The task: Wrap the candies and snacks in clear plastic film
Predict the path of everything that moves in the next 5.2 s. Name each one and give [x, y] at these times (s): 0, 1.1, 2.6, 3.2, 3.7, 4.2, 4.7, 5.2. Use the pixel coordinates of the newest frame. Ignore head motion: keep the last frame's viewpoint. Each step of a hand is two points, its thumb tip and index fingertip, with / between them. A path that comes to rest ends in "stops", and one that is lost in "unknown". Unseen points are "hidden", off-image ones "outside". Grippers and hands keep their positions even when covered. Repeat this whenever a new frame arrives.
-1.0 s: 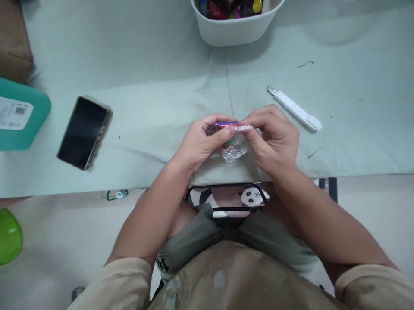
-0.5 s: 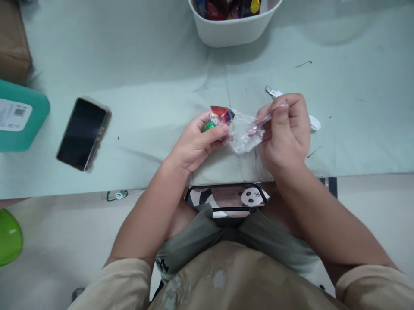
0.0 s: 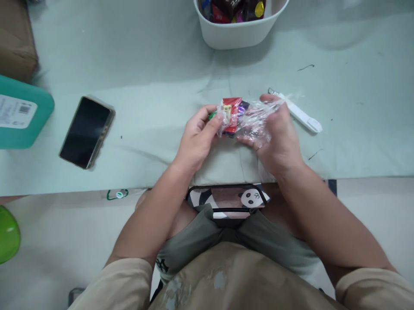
bunch of purple, red and green candies: [231, 116] [231, 120] [243, 125] [237, 135] [226, 139] [232, 133] [243, 121] [244, 119]
clear plastic film: [256, 120] [251, 117] [246, 98] [214, 109] [190, 117] [200, 109] [199, 103] [178, 95]
left hand: [222, 109]/[223, 112] [224, 110]/[234, 108] [224, 113]/[233, 100] [190, 94]/[205, 76] [150, 76]/[157, 64] [226, 109]/[215, 118] [203, 96]/[201, 105] [167, 80]/[170, 95]
right hand: [261, 113]/[261, 102] [231, 130]/[244, 108] [224, 122]/[239, 105] [244, 112]/[231, 114] [223, 132]/[215, 120] [215, 147]/[221, 127] [238, 132]/[237, 112] [236, 127]/[240, 114]

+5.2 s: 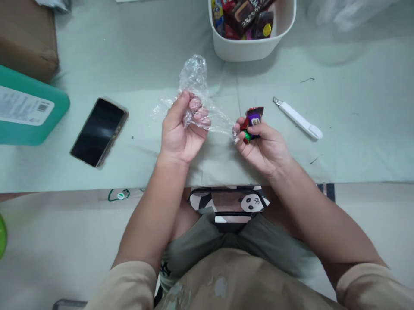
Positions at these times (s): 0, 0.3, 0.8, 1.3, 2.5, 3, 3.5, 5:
bunch of purple, red and green candies: [252, 123] [260, 110] outside [222, 2] stops
clear plastic film: [194, 99] [192, 98] [190, 91] [197, 94] [226, 143] [240, 139] [238, 141] [241, 115]
left hand: [185, 86]/[189, 99] [184, 79]/[181, 95] [193, 75]/[182, 92] [195, 76]/[191, 94] [222, 147]/[226, 133] [243, 149]/[247, 132] [253, 135]/[230, 151] [241, 116]/[243, 113]
right hand: [245, 130]/[248, 118] [252, 122]/[259, 101] outside [217, 97]/[217, 68] [255, 137]/[260, 145] [250, 140]/[260, 149] [265, 105]/[245, 115] [238, 129]/[227, 128]

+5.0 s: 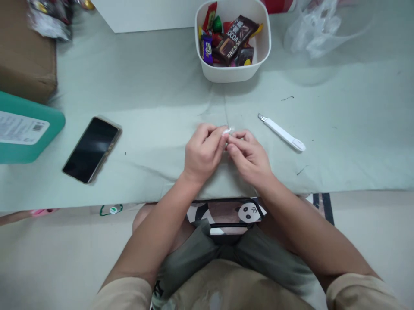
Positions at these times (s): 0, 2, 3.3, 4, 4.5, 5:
white utility knife: [283, 133] [283, 133] [283, 133] [280, 131] [259, 135] [243, 150]
small brown chocolate snack: hidden hidden hidden [205, 130] [216, 136] [210, 135]
clear plastic film: hidden hidden hidden [206, 130] [219, 138] [213, 140]
left hand: [227, 136]/[230, 131] [217, 131]/[217, 141] unknown
right hand: [225, 147]/[216, 145] [284, 101]/[287, 101] [221, 156]/[212, 156] [274, 141]/[279, 127] [261, 138]/[249, 135] [245, 152]/[234, 144]

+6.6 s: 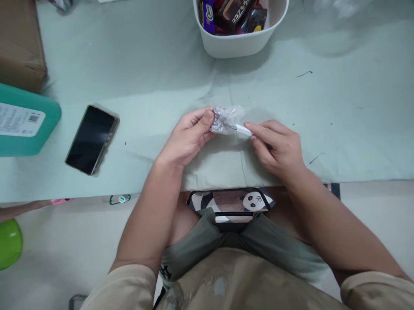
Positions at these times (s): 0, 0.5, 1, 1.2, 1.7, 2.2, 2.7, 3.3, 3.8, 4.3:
white utility knife: [250, 133] [251, 133] [253, 134] [253, 136] [282, 116] [292, 119] stops
small brown chocolate snack: [222, 121] [219, 120] [217, 119] [215, 122] [214, 106] [244, 128] [227, 120] [219, 123] [225, 127] [228, 129]
clear plastic film: [227, 121] [223, 120] [221, 118] [219, 121] [218, 103] [250, 127] [239, 124] [228, 141] [235, 138] [235, 138]
left hand: [218, 106]/[224, 118] [215, 105]/[218, 115] [209, 107]/[219, 114] [208, 110]/[216, 116] [203, 97]/[208, 100] [249, 140]/[240, 126] [230, 119]/[218, 116] [240, 126]/[226, 117] [238, 119]/[227, 129] [239, 129]/[236, 123]
right hand: [253, 137]/[239, 128] [255, 137]/[240, 128] [256, 137]/[242, 128] [256, 139]/[241, 131] [280, 118]/[279, 111] [243, 132]/[250, 139] [252, 129]/[255, 140] [242, 135]/[249, 118] [246, 139]/[248, 143] [237, 144]/[239, 145]

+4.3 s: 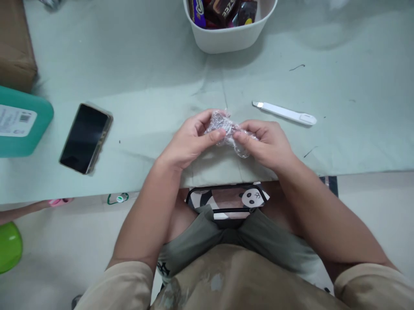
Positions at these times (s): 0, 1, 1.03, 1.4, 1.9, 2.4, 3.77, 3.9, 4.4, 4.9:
small brown chocolate snack: [219, 124] [222, 121] [222, 120] [221, 120] [224, 118] [217, 113] [228, 125] [230, 126] [234, 130] [239, 127]
clear plastic film: [227, 133] [224, 126] [225, 125] [222, 126] [225, 123] [213, 117] [228, 127] [225, 126] [224, 132] [225, 128]
left hand: [229, 122]/[228, 118] [223, 117]/[224, 122] [226, 119]/[225, 121] [224, 123]/[222, 126] [224, 118]/[220, 122] [188, 96]/[194, 106] [227, 118]/[224, 116] [225, 116]/[220, 114] [206, 97]/[212, 122] [244, 129]/[235, 136]
right hand: [228, 138]/[232, 140] [227, 136]/[217, 136] [227, 136]/[217, 136] [225, 137]/[216, 137] [229, 133]/[218, 133] [229, 130]/[220, 132] [231, 130]/[226, 113] [222, 135]/[229, 122] [230, 128]/[234, 124] unknown

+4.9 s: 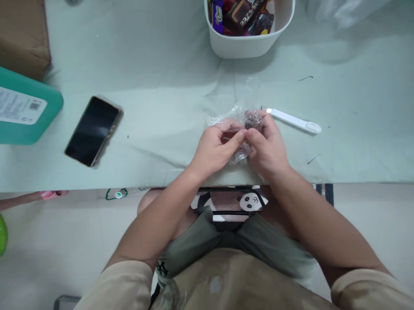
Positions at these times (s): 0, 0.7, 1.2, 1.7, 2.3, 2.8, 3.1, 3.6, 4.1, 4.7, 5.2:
small brown chocolate snack: [250, 129] [256, 126] [264, 122] [251, 133] [254, 134] [259, 134] [266, 132] [239, 154] [241, 162] outside outside
clear plastic film: [239, 129] [245, 119] [246, 124] [228, 134] [225, 130] [229, 118] [233, 116] [197, 127] [174, 119] [144, 66] [165, 99]
left hand: [259, 131]/[246, 138] [234, 108]/[228, 128] [233, 117]/[227, 135] [217, 106]/[210, 128] [216, 115]/[201, 139] [252, 137]/[234, 143] [236, 137]/[211, 143] [157, 100]/[160, 128] [104, 89]/[137, 123] [115, 75]/[139, 107] [136, 98]/[145, 114]

